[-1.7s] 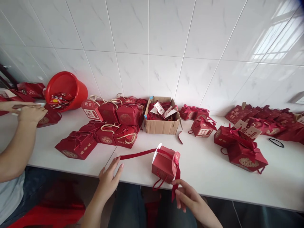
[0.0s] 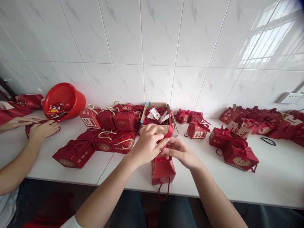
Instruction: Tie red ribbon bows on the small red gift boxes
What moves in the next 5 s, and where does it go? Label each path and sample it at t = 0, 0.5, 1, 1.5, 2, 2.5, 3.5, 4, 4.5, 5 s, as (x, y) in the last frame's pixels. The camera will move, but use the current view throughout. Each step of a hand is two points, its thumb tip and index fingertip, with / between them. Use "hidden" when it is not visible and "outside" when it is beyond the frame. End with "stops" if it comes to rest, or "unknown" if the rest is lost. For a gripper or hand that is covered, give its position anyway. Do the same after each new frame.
red satin ribbon: (167, 136) (167, 141) (172, 141) (166, 153) (166, 158) (165, 157) (167, 156) (169, 156) (167, 157) (166, 157)
left hand: (168, 140)/(168, 140) (166, 153)/(165, 147) (165, 133)/(169, 140) (142, 138)/(143, 141) (147, 152)/(143, 145) (159, 155)/(156, 150) (157, 153)/(162, 155) (164, 159)/(171, 157) (163, 158)/(166, 160) (152, 154)/(154, 157)
right hand: (164, 147)/(162, 149) (169, 132)/(164, 139) (172, 139)/(165, 145) (189, 153)/(187, 162) (204, 156)/(207, 153) (173, 156)/(177, 163) (183, 148)/(182, 154) (166, 159)/(163, 161) (168, 162)/(168, 166) (177, 158)/(180, 164)

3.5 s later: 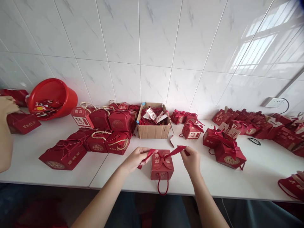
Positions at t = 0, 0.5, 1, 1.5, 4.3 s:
small red gift box: (162, 165) (162, 165) (162, 165) (162, 165) (257, 165)
red satin ribbon: (163, 156) (165, 157) (163, 157) (162, 158) (263, 155)
left hand: (153, 154)/(158, 156) (160, 159)/(167, 157) (159, 158)/(162, 160) (148, 155)/(150, 158) (146, 169)/(149, 169)
right hand: (178, 148)/(177, 154) (162, 160)/(159, 161) (164, 162)/(164, 166) (172, 158)/(175, 164) (236, 166)/(270, 178)

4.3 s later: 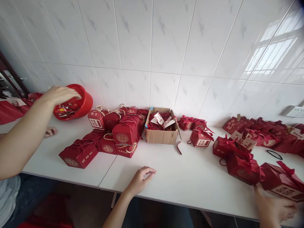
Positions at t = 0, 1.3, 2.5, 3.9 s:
small red gift box: (280, 182) hidden (261, 174) (261, 174)
red satin ribbon: (288, 171) hidden (280, 169) (280, 169)
small red gift box: (79, 154) (73, 164) (157, 148) (160, 166)
left hand: (154, 173)/(157, 173) (83, 164)/(40, 171) (158, 158)/(158, 149) (148, 156)/(150, 150)
right hand: (254, 180)/(299, 199) (156, 196)/(166, 180) (167, 169)/(173, 158) (155, 138)/(158, 133)

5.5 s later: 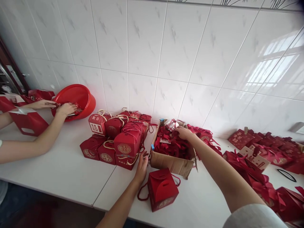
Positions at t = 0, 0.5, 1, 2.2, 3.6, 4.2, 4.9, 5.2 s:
open cardboard box: (172, 151) (172, 151) (172, 151) (172, 151) (172, 151) (172, 151) (172, 151) (169, 142)
bunch of red ribbons: (172, 144) (171, 140) hidden (179, 118) (262, 124) (238, 164) (224, 182) (224, 182)
right hand: (177, 133)/(174, 127) (157, 155)/(155, 151) unknown

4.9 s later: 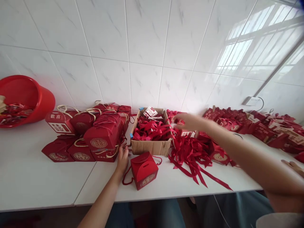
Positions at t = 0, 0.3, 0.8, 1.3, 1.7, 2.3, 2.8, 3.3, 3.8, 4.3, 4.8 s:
small red gift box: (144, 170) (144, 170) (144, 170) (144, 170) (146, 171) (146, 170) (146, 170) (145, 172) (145, 173) (145, 173) (149, 177)
open cardboard box: (152, 134) (147, 130) (143, 124) stops
bunch of red ribbons: (191, 155) (191, 155) (191, 155) (185, 153) (167, 149) (171, 143) (169, 149) stops
red satin ribbon: hidden hidden hidden hidden hidden hidden hidden (165, 163) (158, 178) (162, 206) (170, 179)
left hand: (127, 146)/(127, 143) (127, 147)/(128, 145) (126, 146)/(126, 145) (124, 171)/(125, 163) (133, 173)/(132, 164) (130, 173)/(130, 165) (129, 173)/(130, 166) (142, 169)/(139, 156) (146, 189)/(149, 186) outside (141, 170)/(144, 161)
right hand: (175, 128)/(172, 120) (154, 139)/(153, 133) (154, 129)/(157, 120) (185, 152)/(196, 143) (159, 148)/(163, 143) (186, 121)/(187, 128) (170, 134)/(172, 135) (160, 159)/(159, 161) (169, 162)/(166, 174) (221, 153)/(211, 164) (169, 168)/(171, 179)

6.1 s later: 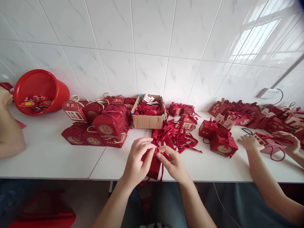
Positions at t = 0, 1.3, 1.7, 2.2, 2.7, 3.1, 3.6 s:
small red gift box: (154, 165) (148, 164) (148, 164) (150, 156) stops
red satin ribbon: (158, 158) (145, 154) (143, 154) (140, 162) (154, 155) (153, 156) (150, 153)
left hand: (152, 150)/(155, 149) (140, 155)/(138, 152) (139, 149)/(138, 155) (118, 162)/(118, 169) (137, 159)/(139, 167) (142, 169)/(148, 179) (134, 156)/(137, 147)
right hand: (159, 154)/(156, 155) (145, 154)/(145, 160) (150, 153)/(148, 154) (164, 178)/(161, 188) (169, 163)/(166, 172) (170, 161)/(167, 164) (169, 157)/(165, 153)

